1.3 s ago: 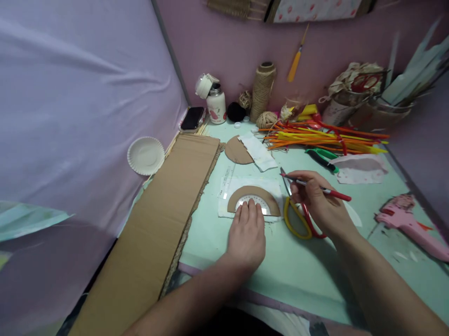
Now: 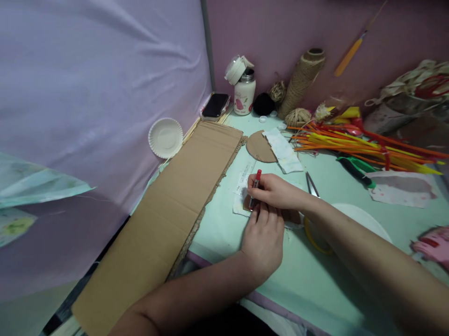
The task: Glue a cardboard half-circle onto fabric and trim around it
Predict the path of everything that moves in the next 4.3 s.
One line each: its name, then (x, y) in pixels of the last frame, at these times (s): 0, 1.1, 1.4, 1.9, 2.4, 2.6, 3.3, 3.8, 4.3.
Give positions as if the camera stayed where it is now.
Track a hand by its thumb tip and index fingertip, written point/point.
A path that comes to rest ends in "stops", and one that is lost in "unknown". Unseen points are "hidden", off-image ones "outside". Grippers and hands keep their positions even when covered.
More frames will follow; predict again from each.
clear plastic protractor: hidden (262, 205) (265, 204) (272, 205) (272, 205) (273, 205) (283, 235) (283, 240) (295, 161)
red pen: (255, 189) (271, 179) (294, 181) (324, 213) (329, 244) (350, 253) (345, 211) (355, 212) (390, 209)
left hand: (277, 229)/(277, 207) (278, 229)/(275, 206) (275, 228)/(275, 207) (272, 228)/(276, 206) (273, 229)/(275, 206) (272, 229)/(276, 207) (271, 239)/(279, 225) (271, 244)/(277, 235) (284, 162)/(289, 155)
right hand: (250, 193)/(254, 195) (261, 182)/(267, 184) (281, 181)/(284, 186) (306, 207)/(307, 214) (309, 233)/(310, 241) (322, 238)/(322, 246) (323, 205)/(315, 202) (328, 205)/(321, 203) (360, 199)/(349, 194)

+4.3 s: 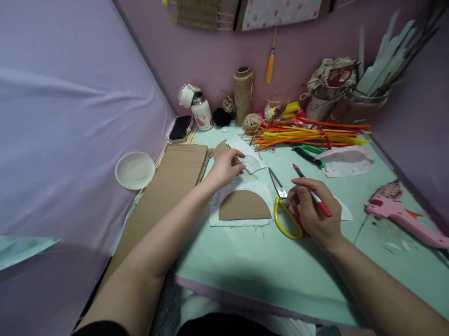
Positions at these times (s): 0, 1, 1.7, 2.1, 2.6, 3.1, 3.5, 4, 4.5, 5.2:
brown cardboard half-circle: (245, 206) (244, 204) (243, 199) (238, 195) (236, 193) (243, 203) stops
clear plastic protractor: (249, 164) (260, 156) stops
red pen: (312, 190) (275, 198) (276, 196) (289, 188) (315, 166) (304, 176) stops
left hand: (243, 166)/(245, 159) (227, 215)/(226, 198) (225, 200)/(224, 188) (220, 197)/(217, 185) (219, 195)/(216, 185) (224, 204)/(224, 192) (221, 203)/(224, 191) (223, 191)/(225, 180) (231, 194)/(235, 180) (242, 225)/(243, 204)
right hand: (298, 186)/(292, 183) (260, 217)/(259, 195) (261, 214)/(260, 194) (270, 199)/(274, 179) (285, 182)/(299, 165) (284, 185)/(293, 173) (281, 188)/(282, 180) (270, 198)/(270, 192) (282, 195)/(274, 189) (273, 197)/(271, 184)

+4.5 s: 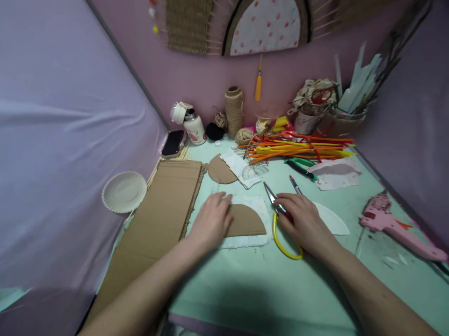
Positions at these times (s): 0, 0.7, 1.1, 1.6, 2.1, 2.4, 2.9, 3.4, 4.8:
red pen: (297, 189) (297, 189) (297, 189) (297, 189) (305, 176) (302, 173) (280, 104) hidden hidden
pink hot glue gun: (389, 224) (389, 224) (389, 224) (389, 224) (389, 224) (389, 224) (389, 224) (389, 224) outside
left hand: (229, 213)/(231, 198) (241, 245)/(241, 222) (247, 240)/(243, 220) (249, 243)/(244, 222) (250, 251)/(250, 230) (248, 247)/(250, 229) (246, 245)/(250, 230) (247, 244)/(250, 228) (230, 238)/(230, 218)
right hand: (280, 212)/(272, 205) (270, 215)/(267, 200) (271, 216)/(268, 203) (286, 204)/(282, 195) (308, 183)/(308, 182) (299, 178)/(304, 176) (282, 97)/(283, 95) (322, 121)/(321, 116) outside/(393, 279)

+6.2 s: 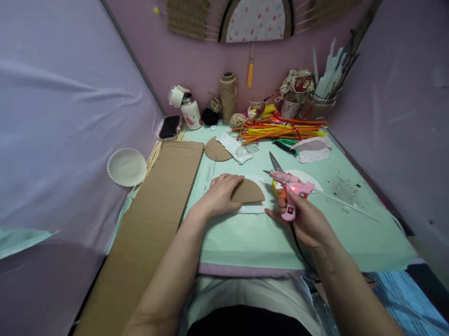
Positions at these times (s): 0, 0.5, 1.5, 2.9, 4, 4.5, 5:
brown cardboard half-circle: (244, 191) (213, 183) (230, 194) (238, 201) stops
pink hot glue gun: (293, 188) (300, 195) (275, 199) hidden (278, 194) (286, 194) (286, 193)
left hand: (239, 201)/(245, 178) (204, 180)/(217, 169) (228, 203)/(226, 174) (240, 216)/(239, 187) (239, 219)/(241, 186) (234, 216)/(241, 186) (233, 215)/(239, 185)
right hand: (287, 189)/(282, 194) (288, 203)/(288, 213) (265, 203)/(261, 213) unknown

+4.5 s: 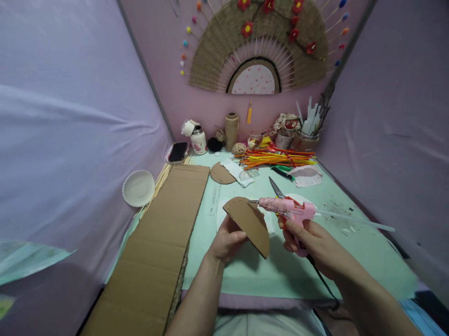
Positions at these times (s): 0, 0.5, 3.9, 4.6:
pink hot glue gun: (293, 213) (293, 213) (295, 222) (296, 226)
right hand: (283, 217)/(289, 239) (284, 219)/(291, 243) (285, 241)/(302, 263) (286, 241)/(307, 267)

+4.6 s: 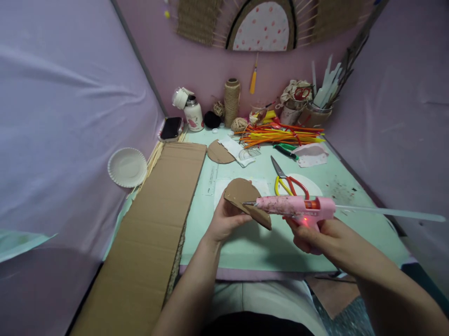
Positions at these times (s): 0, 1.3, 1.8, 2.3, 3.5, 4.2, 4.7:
brown cardboard half-circle: (246, 200) (241, 195) (245, 199) (226, 177) (251, 194) (257, 198) (249, 196)
pink hot glue gun: (303, 209) (315, 221) (316, 216) (360, 201) (346, 200) stops
left hand: (253, 219)/(244, 184) (247, 210)/(236, 180) (252, 215)/(241, 182) (233, 187)/(224, 168) (246, 203)/(247, 189) (250, 205)/(254, 194) (247, 206)/(246, 193)
right hand: (289, 225)/(307, 249) (301, 235)/(322, 258) (301, 227)/(312, 242) (352, 205)/(346, 202) (271, 230)/(270, 212) (269, 232)/(269, 217) (266, 233)/(267, 219)

